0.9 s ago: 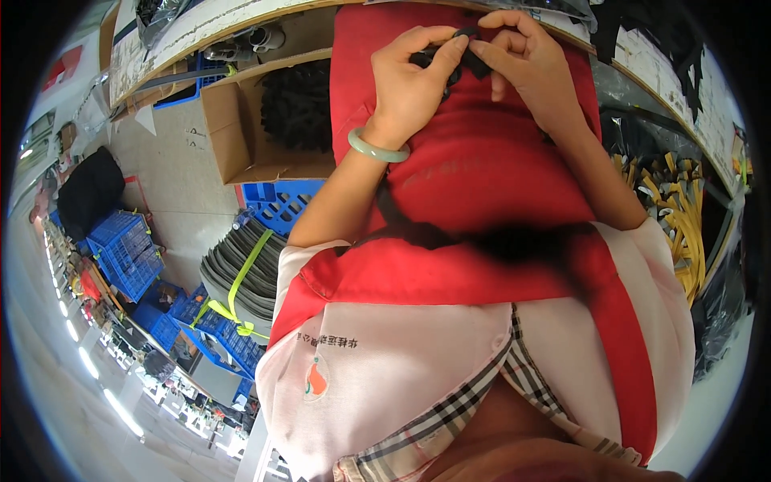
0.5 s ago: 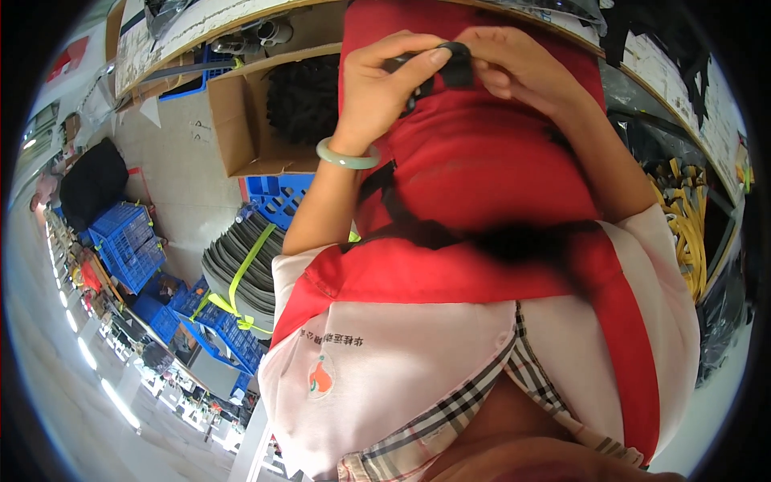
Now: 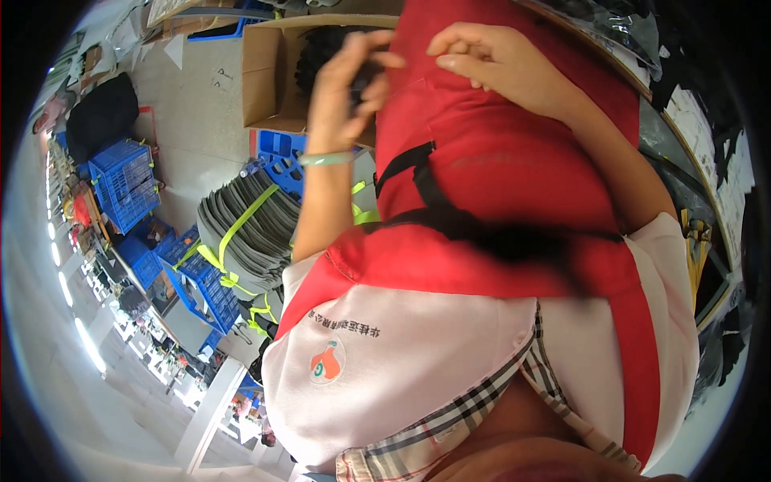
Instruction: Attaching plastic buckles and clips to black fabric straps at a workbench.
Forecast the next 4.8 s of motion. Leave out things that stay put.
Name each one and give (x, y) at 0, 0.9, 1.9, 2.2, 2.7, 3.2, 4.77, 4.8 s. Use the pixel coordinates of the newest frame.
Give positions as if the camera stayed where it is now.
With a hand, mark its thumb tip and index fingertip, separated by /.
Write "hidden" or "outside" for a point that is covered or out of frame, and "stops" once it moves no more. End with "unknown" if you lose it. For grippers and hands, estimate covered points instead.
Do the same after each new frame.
black plastic buckle: hidden (521, 90) (554, 38) (547, 25) (547, 33) hidden hidden hidden
black fabric strap: hidden hidden (699, 114) (570, 90) (574, 79) (559, 76) hidden hidden
handful of black plastic buckles: (364, 80) (488, 82) (499, 46) (503, 32) (510, 46) hidden hidden hidden
left hand: (345, 40)/(380, 41) (520, 92)/(516, 95) (548, 44)/(546, 53) (541, 40)/(544, 33) (545, 49)/(543, 37) (528, 43)/(523, 36) (472, 25)/(468, 16) (477, 27)/(472, 18)
right hand: (449, 59)/(443, 57) (534, 95)/(527, 88) (708, 110)/(696, 86) (559, 58)/(548, 62) (573, 39)/(559, 40) (551, 30)/(539, 21) outside/(483, 4) outside/(486, 3)

